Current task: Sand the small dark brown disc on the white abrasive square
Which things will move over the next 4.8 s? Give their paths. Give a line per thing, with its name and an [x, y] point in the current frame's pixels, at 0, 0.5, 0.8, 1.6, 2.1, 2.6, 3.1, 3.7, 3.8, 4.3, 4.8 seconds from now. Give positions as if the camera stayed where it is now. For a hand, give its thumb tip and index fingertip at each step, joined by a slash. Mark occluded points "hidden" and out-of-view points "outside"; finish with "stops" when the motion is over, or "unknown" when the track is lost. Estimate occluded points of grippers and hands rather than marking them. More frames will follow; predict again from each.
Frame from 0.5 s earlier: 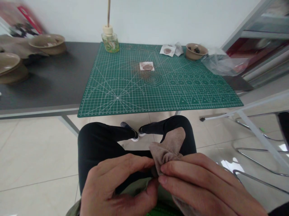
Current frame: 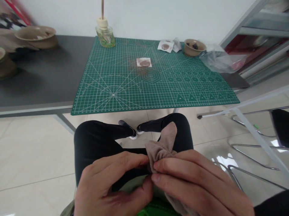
small dark brown disc: hidden [131, 150] [116, 99] [120, 80] [116, 62] [131, 49] stops
small taupe wiping cloth: [163, 153] [198, 83] [152, 14] [41, 25] [52, 54] stops
left hand: [139, 169]/[147, 162] [119, 150]/[122, 145] [108, 100]/[113, 93] [119, 83]/[123, 82] [116, 64]/[119, 61] [134, 50]/[132, 50] [133, 50]/[133, 40] [133, 57]/[132, 36] [133, 55]/[132, 38] [132, 57]/[133, 40] [133, 54]/[132, 40]
right hand: [151, 193]/[140, 185] [187, 78]/[184, 71] [150, 29]/[135, 4] [48, 17]/[45, 1] outside [129, 58]/[129, 46] [133, 54]/[131, 43] [132, 55]/[132, 45] [132, 54]/[132, 45] [132, 54]/[131, 45] [132, 57]/[130, 46]

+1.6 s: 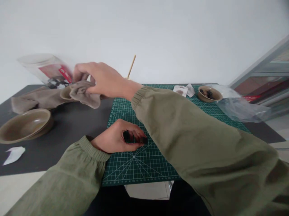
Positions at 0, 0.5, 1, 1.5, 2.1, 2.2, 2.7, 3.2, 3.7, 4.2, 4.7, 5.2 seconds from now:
small dark brown disc: [144, 140] [143, 126] [156, 112] [158, 113] stops
small taupe wiping cloth: [85, 94] [87, 110] stops
left hand: [143, 144]/[146, 143] [143, 129]/[145, 125] [159, 115]/[156, 112] [159, 115]/[160, 109] [158, 120]/[160, 108] [158, 119]/[159, 109] [157, 120]/[160, 110] [158, 118]/[159, 111] [158, 122]/[160, 111] [159, 119]/[157, 115] [159, 122]/[159, 113] [159, 121]/[159, 112]
right hand: [91, 86]/[93, 83] [133, 83]/[128, 85] [153, 119]/[154, 110] [158, 117]/[158, 112] [158, 119]/[159, 114] [157, 118]/[158, 114] [157, 118]/[158, 114] stops

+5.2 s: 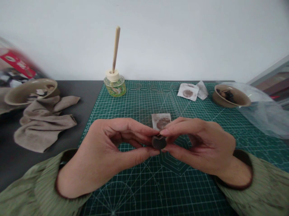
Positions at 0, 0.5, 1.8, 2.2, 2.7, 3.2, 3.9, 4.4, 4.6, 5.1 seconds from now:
left hand: [161, 153]/[161, 139] [160, 151]/[161, 141] [161, 155]/[165, 139] [159, 151]/[162, 139] [158, 153]/[161, 141] [159, 152]/[160, 139] [157, 146]/[158, 136] [156, 147]/[161, 137] [158, 148]/[163, 135] [157, 147]/[160, 137]
right hand: [154, 150]/[156, 144] [156, 150]/[162, 141] [156, 157]/[165, 142] [156, 160]/[166, 143] [155, 160]/[165, 142] [154, 159]/[166, 142] [165, 151]/[162, 142] [185, 165]/[153, 153] [173, 152]/[164, 148] [155, 145]/[157, 141]

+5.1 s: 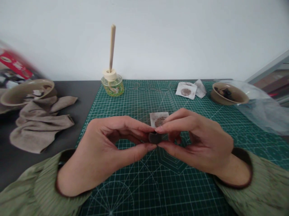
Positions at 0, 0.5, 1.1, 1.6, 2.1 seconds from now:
small dark brown disc: [155, 138] [179, 99] [163, 130] [164, 133] [166, 135]
left hand: [155, 145]/[157, 134] [149, 125]/[158, 105] [154, 130]/[160, 129] [157, 133]/[163, 130] [159, 137]/[169, 132]
right hand: [153, 144]/[154, 139] [169, 114]/[178, 98] [160, 140]/[163, 129] [160, 147]/[162, 130] [160, 142]/[168, 133]

